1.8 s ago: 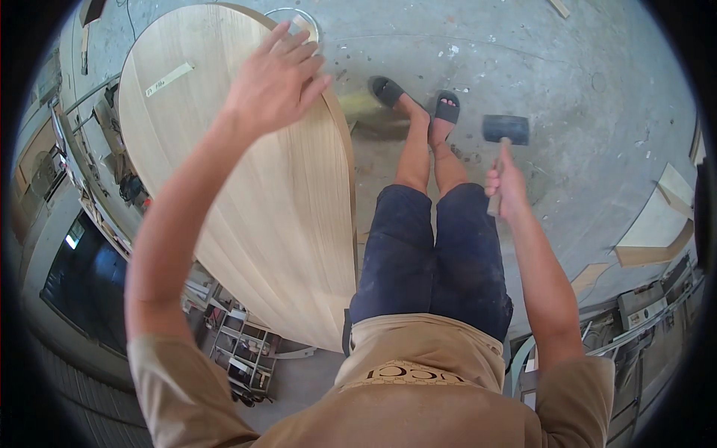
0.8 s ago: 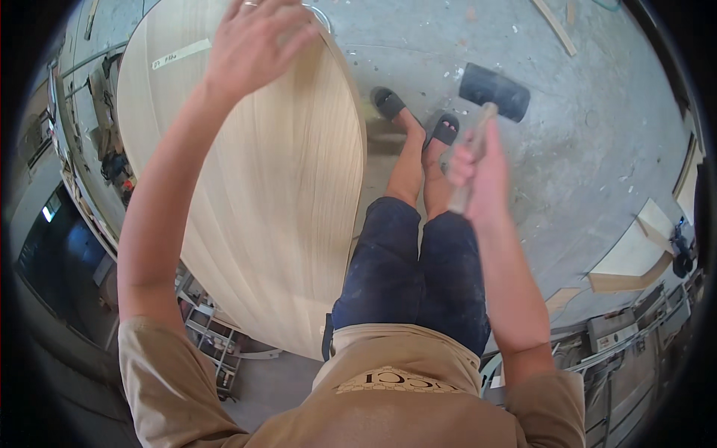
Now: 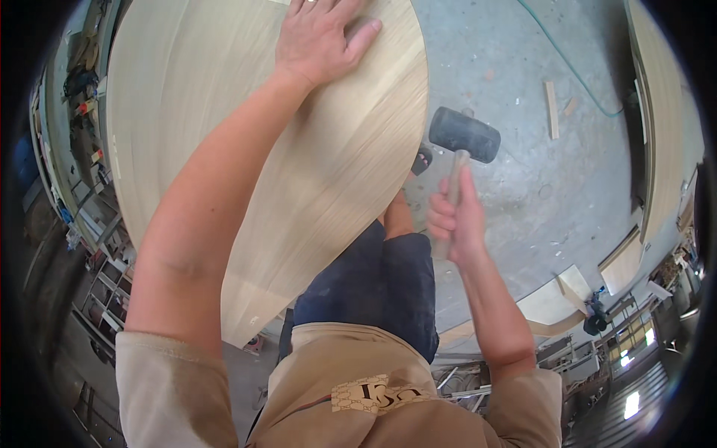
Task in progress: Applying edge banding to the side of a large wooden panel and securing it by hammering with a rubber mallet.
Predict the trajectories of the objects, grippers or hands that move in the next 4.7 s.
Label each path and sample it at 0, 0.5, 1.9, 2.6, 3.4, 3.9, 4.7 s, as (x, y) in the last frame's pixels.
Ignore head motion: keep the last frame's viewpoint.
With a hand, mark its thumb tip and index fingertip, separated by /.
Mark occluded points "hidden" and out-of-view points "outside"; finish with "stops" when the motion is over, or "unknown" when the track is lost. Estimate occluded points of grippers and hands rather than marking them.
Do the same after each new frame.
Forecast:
black rubber mallet with wooden handle: (462, 153) (510, 123) (514, 21) outside outside (495, 6) outside
left hand: (377, 19)/outside (377, 22)/outside (376, 26)/outside (374, 31)/outside (372, 36)/outside (365, 39)/outside (360, 22)/outside
right hand: (489, 162)/(466, 178) (516, 135)/(495, 153) (525, 30)/(515, 54) outside/(505, 19) outside/(491, 9) (503, 21)/(488, 41) outside/(554, 15)

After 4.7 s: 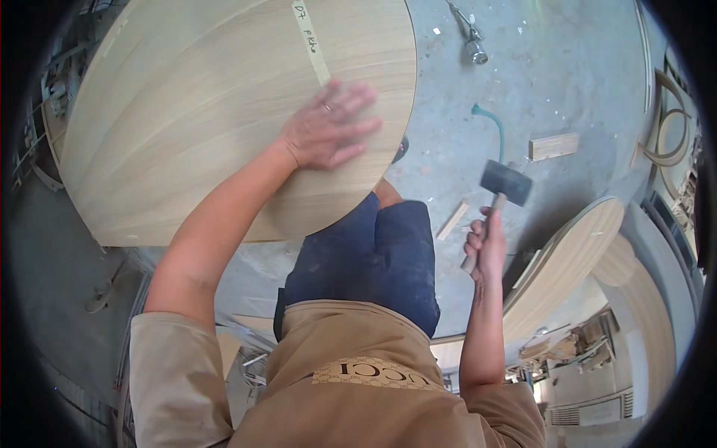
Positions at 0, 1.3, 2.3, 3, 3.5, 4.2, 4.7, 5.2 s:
black rubber mallet with wooden handle: (501, 196) (457, 187) (535, 102) (530, 44) (468, 40) (449, 103) (490, 138) (478, 58)
right hand: (499, 209)/(483, 211) (466, 200)/(450, 211) (542, 111)/(520, 114) (541, 54)/(523, 62) (481, 58)/(470, 80) (458, 115)/(443, 140) (476, 148)/(457, 164) (489, 76)/(475, 103)

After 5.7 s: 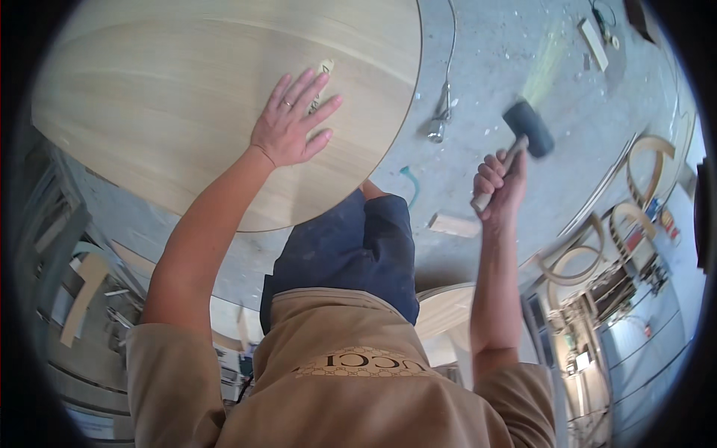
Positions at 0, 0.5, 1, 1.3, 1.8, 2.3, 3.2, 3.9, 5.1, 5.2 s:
black rubber mallet with wooden handle: (522, 141) (455, 115) hidden hidden hidden (460, 98) (458, 77) (468, 22) outside outside
right hand: (515, 148)/(495, 156) (462, 129)/(448, 151) (426, 174)/(418, 175) (426, 170)/(418, 174) (433, 152)/(430, 164) (470, 107)/(462, 128) (466, 93)/(453, 112) (486, 41)/(473, 60) outside outside

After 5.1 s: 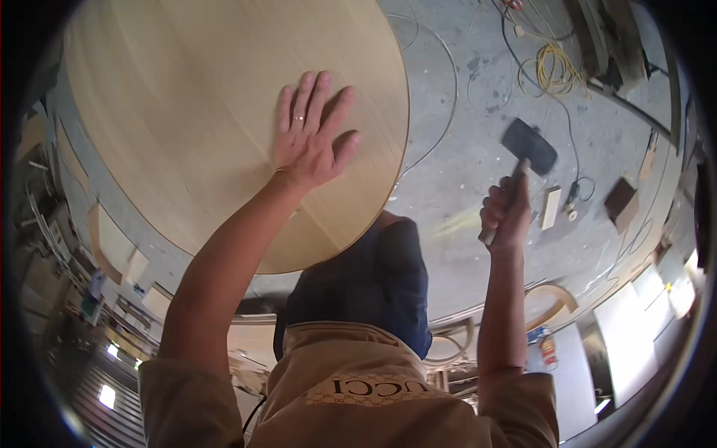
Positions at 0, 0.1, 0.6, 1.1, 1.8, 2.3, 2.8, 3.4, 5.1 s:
black rubber mallet with wooden handle: (523, 161) (514, 154) (479, 109) (527, 49) (504, 69) (436, 49) outside (473, 23) hidden
left hand: (354, 134)/(348, 90) (354, 134)/(350, 91) (357, 136)/(353, 93) (355, 136)/(350, 95) (343, 142)/(332, 98) outside outside outside (400, 91)/(368, 111)
right hand: (520, 174)/(505, 187) (502, 164)/(483, 182) (496, 126)/(483, 151) (529, 67)/(515, 86) (500, 86)/(482, 104) (456, 66)/(454, 90) outside/(483, 20) (474, 34)/(488, 51) outside

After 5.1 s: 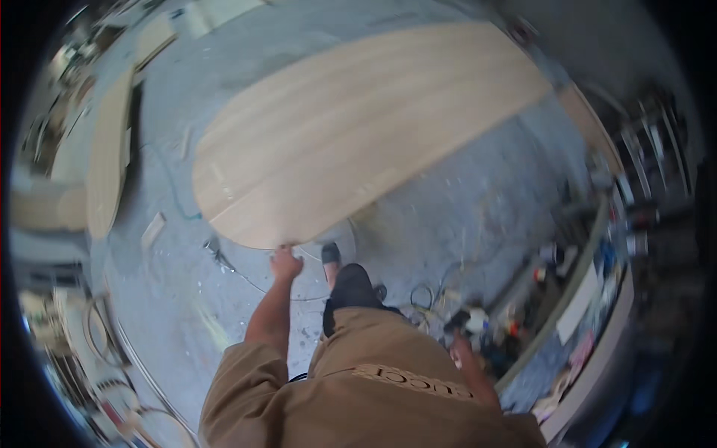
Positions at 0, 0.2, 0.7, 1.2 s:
black rubber mallet with wooden handle: (457, 330) (443, 324) (368, 278) (372, 239)
left hand: (295, 257)/(283, 242) (296, 264)/(285, 248) (342, 200)/(347, 181) (410, 164)/(412, 145)
right hand: (443, 333)/(443, 337) (439, 328)/(437, 343) (373, 288)/(361, 294) (372, 248)/(358, 247)

